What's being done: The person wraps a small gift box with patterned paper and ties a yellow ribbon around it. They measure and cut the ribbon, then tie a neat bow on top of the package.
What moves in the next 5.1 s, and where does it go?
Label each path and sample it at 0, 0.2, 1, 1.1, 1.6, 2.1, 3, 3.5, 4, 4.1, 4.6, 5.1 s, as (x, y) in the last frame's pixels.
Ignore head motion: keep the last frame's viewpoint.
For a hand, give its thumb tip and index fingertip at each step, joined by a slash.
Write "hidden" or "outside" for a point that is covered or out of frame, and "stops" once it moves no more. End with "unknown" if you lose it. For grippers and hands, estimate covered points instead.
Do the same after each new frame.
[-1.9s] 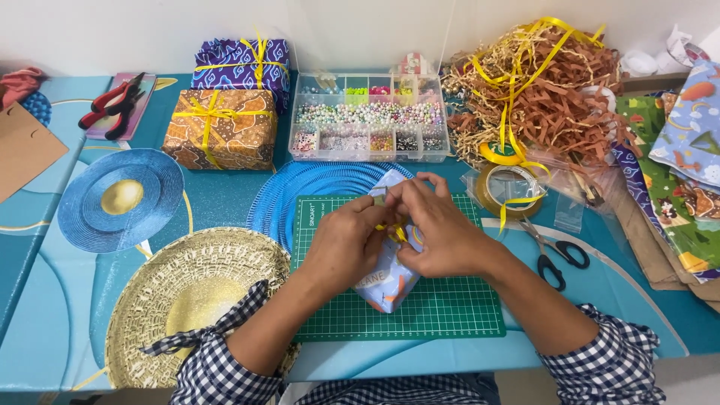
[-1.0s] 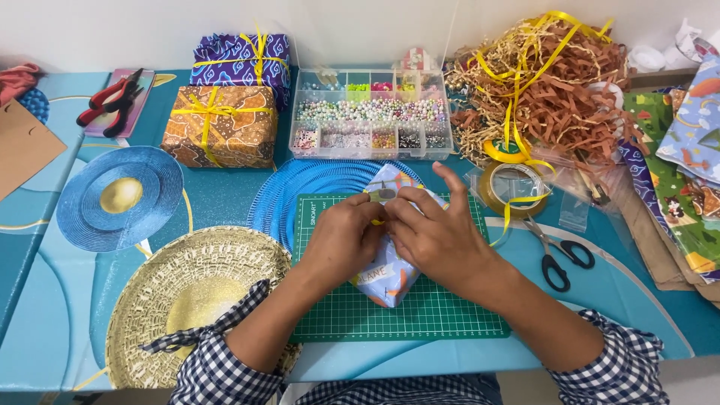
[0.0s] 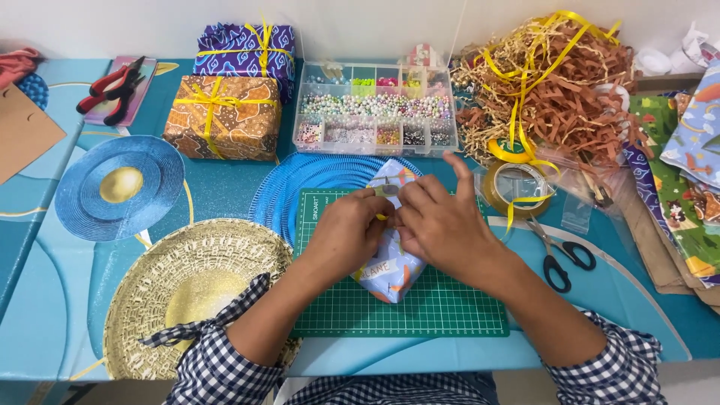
length of yellow ribbon: (382, 217) (384, 217) (393, 221) (396, 222) (400, 218) (396, 215) (387, 217) (385, 217) (389, 217) (392, 218) (386, 213) (384, 218)
left hand: (381, 217)/(389, 215) (382, 217)/(388, 214) (382, 217)/(391, 214) (382, 216)/(390, 213) (383, 217)/(391, 213) (380, 202)/(382, 201) (374, 204)/(374, 201) (374, 205)/(374, 196) (375, 207)/(374, 199) (376, 208)/(375, 201) (372, 207)/(371, 204) (358, 233)/(356, 220)
right hand: (396, 218)/(405, 218) (395, 220)/(405, 220) (402, 243)/(405, 212) (401, 251)/(406, 219) (413, 199)/(408, 202) (417, 227)/(413, 219) (423, 241)/(420, 229) (426, 228)/(424, 228) (398, 224)/(397, 225) (394, 227)/(393, 226) (389, 212)/(387, 208) (389, 213)/(393, 198)

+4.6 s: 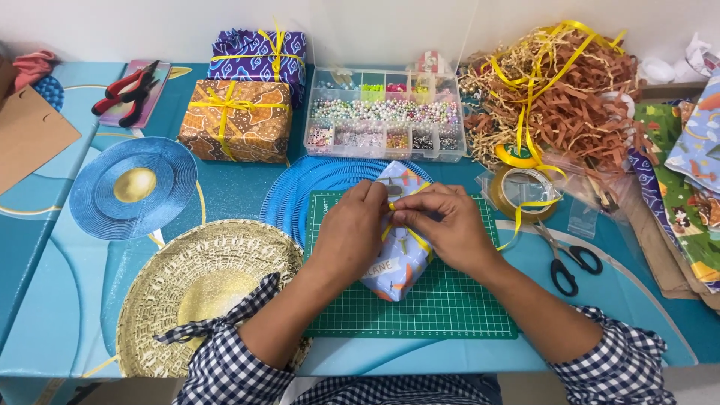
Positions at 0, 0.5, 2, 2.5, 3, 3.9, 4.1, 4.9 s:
left hand: (382, 210)/(381, 207) (367, 236)/(366, 222) (406, 217)/(399, 210) (403, 218)/(390, 210) (399, 218)/(396, 216) (396, 207)/(393, 213) (396, 206)/(394, 211) (401, 210)/(400, 214)

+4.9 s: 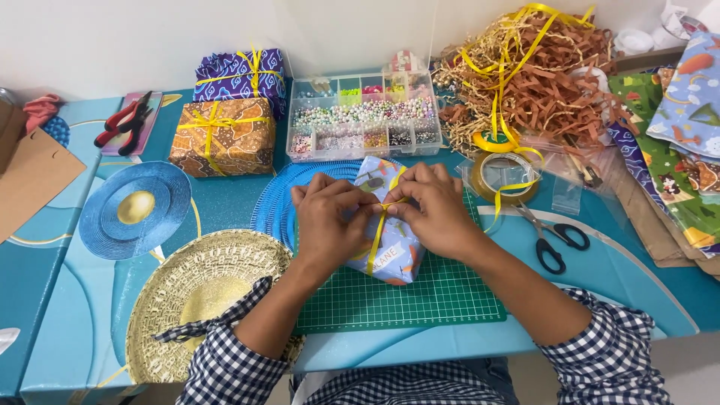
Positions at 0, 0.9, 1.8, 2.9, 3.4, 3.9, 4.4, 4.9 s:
left hand: (377, 202)/(376, 206) (370, 212)/(377, 212) (374, 215)/(375, 214) (375, 213)/(378, 213) (374, 215)/(374, 217) (368, 211)/(365, 215) (364, 205)/(364, 210) (356, 187)/(363, 175)
right hand: (392, 207)/(390, 209) (379, 209)/(379, 212) (382, 209)/(392, 211) (379, 213)/(382, 211) (381, 214)/(380, 211) (389, 212)/(392, 215) (395, 223)/(398, 225) (394, 218)/(406, 216)

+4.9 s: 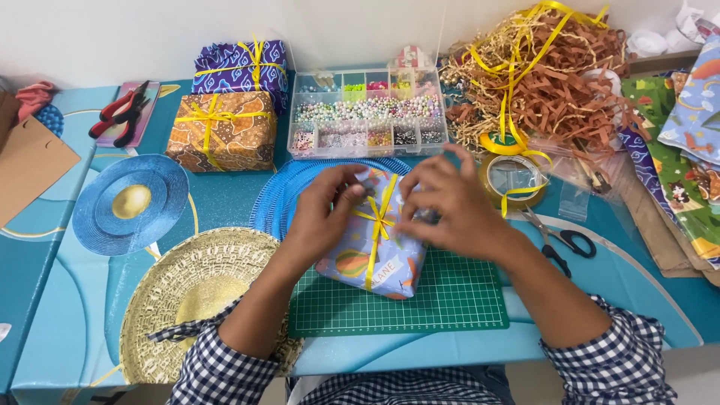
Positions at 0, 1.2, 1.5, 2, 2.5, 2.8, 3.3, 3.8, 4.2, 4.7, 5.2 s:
gift box in light blue patterned paper: (376, 233) (383, 236) (372, 243) (381, 216) (387, 218) (394, 224) (386, 231) (386, 229) (387, 217) (402, 212) (366, 192)
length of yellow ribbon: (379, 219) (383, 226) (372, 243) (382, 220) (388, 225) (395, 229) (385, 236) (384, 233) (386, 207) (406, 199) (354, 170)
left hand: (359, 189)/(366, 176) (334, 221)/(326, 194) (343, 212)/(325, 196) (312, 201)/(321, 176) (334, 217)/(345, 189) (353, 218)/(356, 204) (333, 208)/(330, 175) (323, 196)/(327, 188) (305, 188)/(317, 175) (367, 238)/(306, 164) (306, 185)/(314, 162)
right hand: (397, 222)/(409, 220) (430, 209)/(422, 188) (417, 221)/(407, 181) (418, 244)/(418, 187) (436, 215)/(431, 182) (443, 195)/(425, 181) (426, 218)/(438, 158) (443, 199)/(441, 175) (445, 189)/(438, 165) (453, 187)/(438, 160) (444, 197)/(445, 160)

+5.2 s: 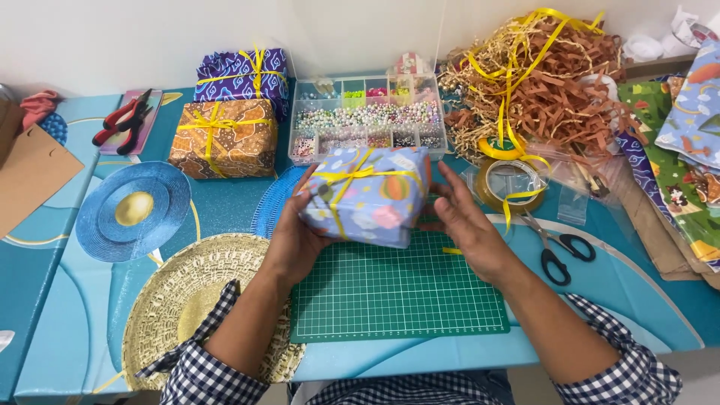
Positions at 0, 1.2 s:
gift box in light blue patterned paper: (366, 196) (419, 184)
length of yellow ribbon: (353, 174) (420, 162)
left hand: (307, 189)/(314, 167) (364, 231)/(355, 196)
right hand: (443, 200)/(444, 163) (458, 190)/(438, 174)

